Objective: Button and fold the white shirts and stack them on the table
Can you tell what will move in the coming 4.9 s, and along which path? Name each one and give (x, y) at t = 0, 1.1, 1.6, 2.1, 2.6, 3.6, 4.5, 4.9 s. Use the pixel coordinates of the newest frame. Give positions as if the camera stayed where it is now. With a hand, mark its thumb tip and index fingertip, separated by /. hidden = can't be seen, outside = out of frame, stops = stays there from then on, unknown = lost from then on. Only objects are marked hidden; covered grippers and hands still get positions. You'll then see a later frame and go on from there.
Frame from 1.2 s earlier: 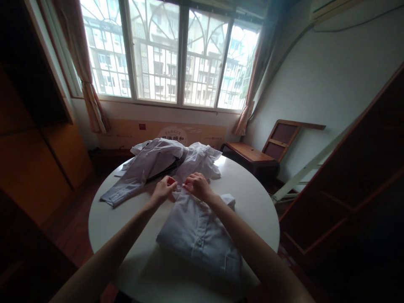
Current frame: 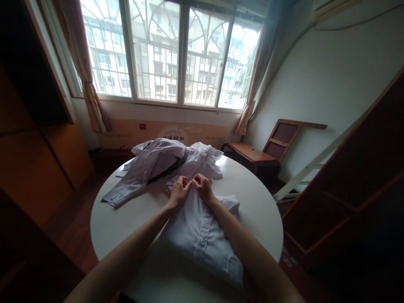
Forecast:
left hand: (190, 184)/(188, 181) (189, 186)/(188, 187) (188, 187)/(189, 188) (190, 186)/(189, 186) (191, 185)/(191, 189) (190, 198)/(186, 192) (240, 289)/(237, 277) (231, 246)/(232, 238)
right hand: (193, 180)/(194, 184) (191, 183)/(191, 185) (192, 183)/(192, 186) (193, 181)/(193, 183) (199, 178)/(199, 184) (192, 183)/(194, 182) (233, 196)/(237, 201) (236, 192)/(239, 199)

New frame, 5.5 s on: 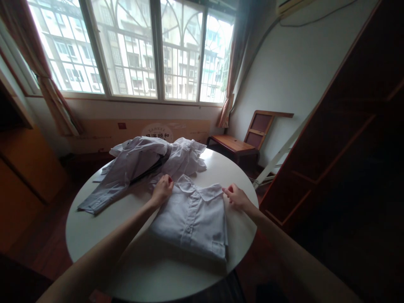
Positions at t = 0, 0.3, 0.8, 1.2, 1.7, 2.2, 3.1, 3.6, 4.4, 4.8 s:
folded white collared shirt: (192, 215) (191, 215) (194, 217) (194, 217) (195, 223) (214, 216) (196, 198) (193, 196) (192, 211) (195, 215)
left hand: (171, 183)/(172, 184) (162, 212)/(162, 211) (164, 224)/(167, 217) (163, 220)/(166, 219) (169, 221)/(167, 211) (183, 226)/(187, 202) (171, 182)/(171, 177) (158, 192)/(150, 185) (154, 210)/(157, 215) (155, 230)/(159, 222)
right hand: (222, 190)/(228, 195) (225, 228)/(227, 234) (221, 236)/(229, 242) (223, 235)/(230, 243) (230, 219)/(225, 221) (238, 212)/(232, 204) (222, 184)/(218, 179) (225, 184)/(223, 176) (227, 210)/(226, 219) (225, 209)/(227, 215)

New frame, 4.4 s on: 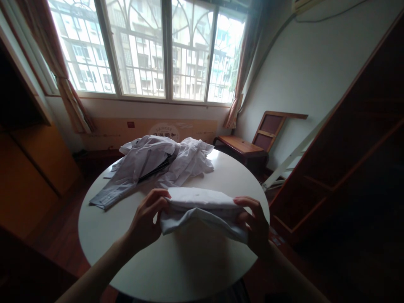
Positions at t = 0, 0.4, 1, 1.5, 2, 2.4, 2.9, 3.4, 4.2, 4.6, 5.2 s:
folded white collared shirt: (202, 213) (205, 217) (205, 215) (205, 216) (204, 217) (201, 219) (198, 221) (204, 217) (201, 225) stops
left hand: (164, 209)/(167, 215) (163, 230)/(168, 223) (164, 217)/(167, 219) (166, 217)/(169, 216) (164, 220)/(170, 223) (164, 246)/(171, 231) (175, 259)/(177, 256) (167, 220)/(167, 220) (185, 181)/(184, 184) (183, 185)/(180, 185) (184, 181)/(180, 184)
right hand: (239, 214)/(238, 223) (236, 213)/(238, 220) (243, 211)/(238, 213) (245, 218)/(239, 218) (241, 229)/(235, 221) (237, 221)/(236, 224) (235, 223)/(234, 226) (241, 210)/(240, 215) (225, 189)/(225, 193) (217, 196)/(218, 196) (213, 182)/(212, 181)

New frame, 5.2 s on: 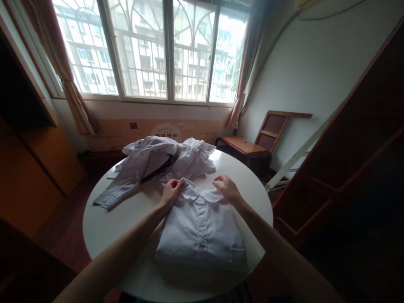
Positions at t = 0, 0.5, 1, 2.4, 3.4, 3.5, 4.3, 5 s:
left hand: (186, 181)/(182, 185) (181, 181)/(184, 183) (178, 187)/(179, 183) (176, 187)/(177, 188) (184, 180)/(183, 180) (187, 180)/(187, 179) (192, 185)/(194, 180) (239, 247)/(237, 247)
right hand: (215, 183)/(214, 182) (183, 175)/(184, 178) (185, 174)/(185, 179) (187, 180)/(185, 185) (218, 185)/(225, 193) (218, 188)/(224, 193) (225, 193)/(224, 195) (226, 189)/(228, 192)

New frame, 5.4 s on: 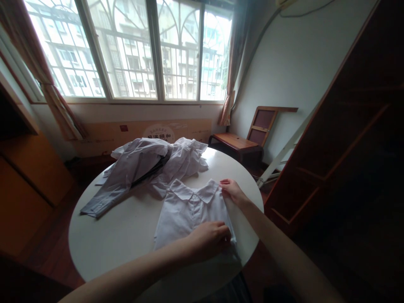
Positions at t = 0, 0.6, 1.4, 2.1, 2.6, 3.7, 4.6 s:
left hand: (229, 244)/(229, 243) (236, 242)/(231, 247) (176, 213)/(185, 206) (192, 193)/(192, 191) (188, 191)/(189, 194) (187, 199)/(192, 197) (184, 199)/(189, 194)
right hand: (219, 185)/(221, 183) (215, 186)/(217, 187) (217, 193)/(222, 188) (194, 193)/(194, 195) (197, 190)/(196, 192) (195, 187)/(194, 187) (192, 192)/(190, 194)

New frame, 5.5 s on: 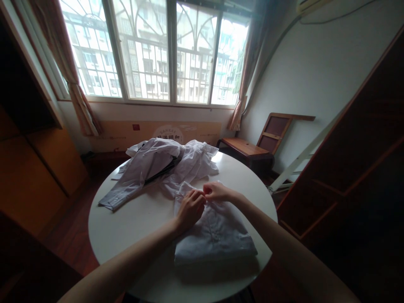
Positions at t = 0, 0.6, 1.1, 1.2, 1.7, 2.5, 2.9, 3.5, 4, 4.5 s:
folded white collared shirt: (212, 222) (213, 222) (211, 220) (211, 219) (208, 217) (208, 216) (208, 216) (206, 216) (243, 206) (241, 177)
left hand: (202, 202)/(206, 205) (202, 201)/(208, 202) (177, 206)/(175, 210) (182, 233)/(174, 238) (175, 235)/(175, 227) (179, 225)/(175, 234) (178, 226)/(167, 238) (170, 222)/(163, 235) (169, 224)/(165, 235) (171, 224)/(169, 234)
right hand: (206, 197)/(206, 198) (204, 192)/(202, 185) (245, 206)/(243, 214) (250, 220)/(248, 228) (245, 235)/(241, 234) (240, 230)/(236, 235) (238, 228)/(245, 241) (192, 257)/(190, 225) (231, 228)/(229, 207) (232, 188)/(230, 178)

